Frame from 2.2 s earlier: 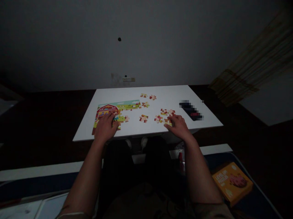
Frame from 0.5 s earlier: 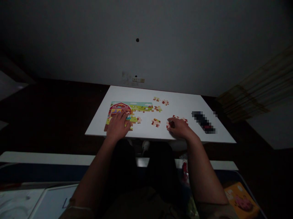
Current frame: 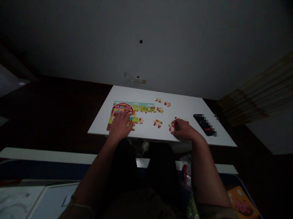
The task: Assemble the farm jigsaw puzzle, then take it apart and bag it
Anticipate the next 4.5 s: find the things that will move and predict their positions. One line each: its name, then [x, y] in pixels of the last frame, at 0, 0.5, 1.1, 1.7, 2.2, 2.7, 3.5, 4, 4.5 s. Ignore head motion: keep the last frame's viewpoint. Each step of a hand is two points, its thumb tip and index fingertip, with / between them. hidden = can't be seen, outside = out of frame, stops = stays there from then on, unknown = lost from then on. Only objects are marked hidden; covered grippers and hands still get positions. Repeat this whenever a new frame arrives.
red, pink and green jigsaw piece: [173, 127] [149, 115] [141, 113] stops
right hand: [174, 131]/[174, 125] [147, 115]/[146, 113] [140, 112]/[141, 109] [140, 114]/[139, 113] [137, 115]/[138, 113] [138, 114]/[138, 114] [138, 135]/[137, 128] [159, 127]/[162, 119] [157, 126]/[156, 120]

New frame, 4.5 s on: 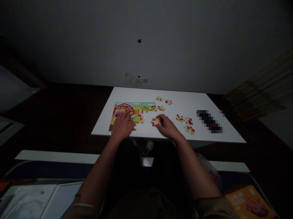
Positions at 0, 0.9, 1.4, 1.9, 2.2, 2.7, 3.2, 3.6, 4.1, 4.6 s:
pink jigsaw piece with brown corners: [156, 122] [146, 117] [147, 116] [151, 115] [148, 118] [145, 119] [154, 121] [160, 124] [166, 128] [166, 128]
right hand: [157, 125]/[157, 118] [148, 120]/[148, 112] [151, 117]/[150, 113] [153, 117]/[151, 111] [151, 118]/[148, 114] [149, 118]/[146, 115] [156, 117]/[153, 117] [162, 123]/[159, 122] [187, 126]/[182, 119] [176, 132]/[168, 125]

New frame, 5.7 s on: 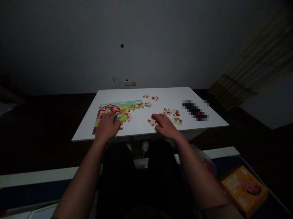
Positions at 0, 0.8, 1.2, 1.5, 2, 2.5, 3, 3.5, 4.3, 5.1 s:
yellow and brown jigsaw piece: [168, 112] [168, 112] [168, 112] [167, 111] [156, 114] [131, 124] [127, 125] [130, 123] [132, 123] [150, 118]
right hand: [158, 127]/[153, 115] [158, 126]/[152, 114] [159, 125]/[153, 114] [170, 114]/[167, 106] [160, 114]/[155, 105] [133, 125]/[132, 119] [128, 126]/[127, 121] [130, 121]/[129, 114] [133, 123]/[131, 112] unknown

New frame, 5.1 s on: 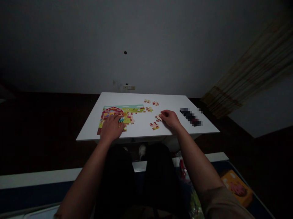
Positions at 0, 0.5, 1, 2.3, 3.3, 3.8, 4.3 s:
yellow and brown jigsaw piece: [152, 121] [159, 119] stops
pink and brown patched jigsaw piece: [174, 119] [174, 119] [172, 117] [168, 117] [135, 115] stops

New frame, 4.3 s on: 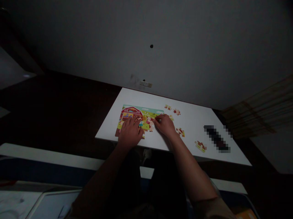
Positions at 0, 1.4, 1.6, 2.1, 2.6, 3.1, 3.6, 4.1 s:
mostly yellow-green jigsaw piece: [171, 117] [171, 117] [170, 118] [173, 123] [150, 135] [148, 135] stops
right hand: [155, 120]/[156, 120] [171, 122]/[172, 116] [172, 123]/[171, 116] [176, 124]/[177, 122] [156, 136]/[154, 133] [154, 135]/[152, 132] [150, 137]/[150, 133] [149, 141]/[151, 135]

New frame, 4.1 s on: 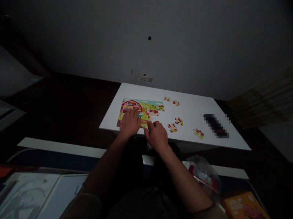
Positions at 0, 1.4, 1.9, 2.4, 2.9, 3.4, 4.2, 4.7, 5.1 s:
pink jigsaw piece with brown corners: [173, 128] [166, 129] [162, 127] [162, 128] [165, 125] [163, 127] [169, 128] stops
left hand: [139, 118]/[141, 111] [145, 121]/[143, 111] stops
right hand: [147, 129]/[149, 124] [169, 131]/[169, 126] [165, 128]/[165, 124] [167, 127]/[165, 123] [171, 127]/[168, 120] [169, 128]/[169, 123] [186, 124]/[184, 116] [182, 125]/[180, 118] [182, 123]/[182, 119]

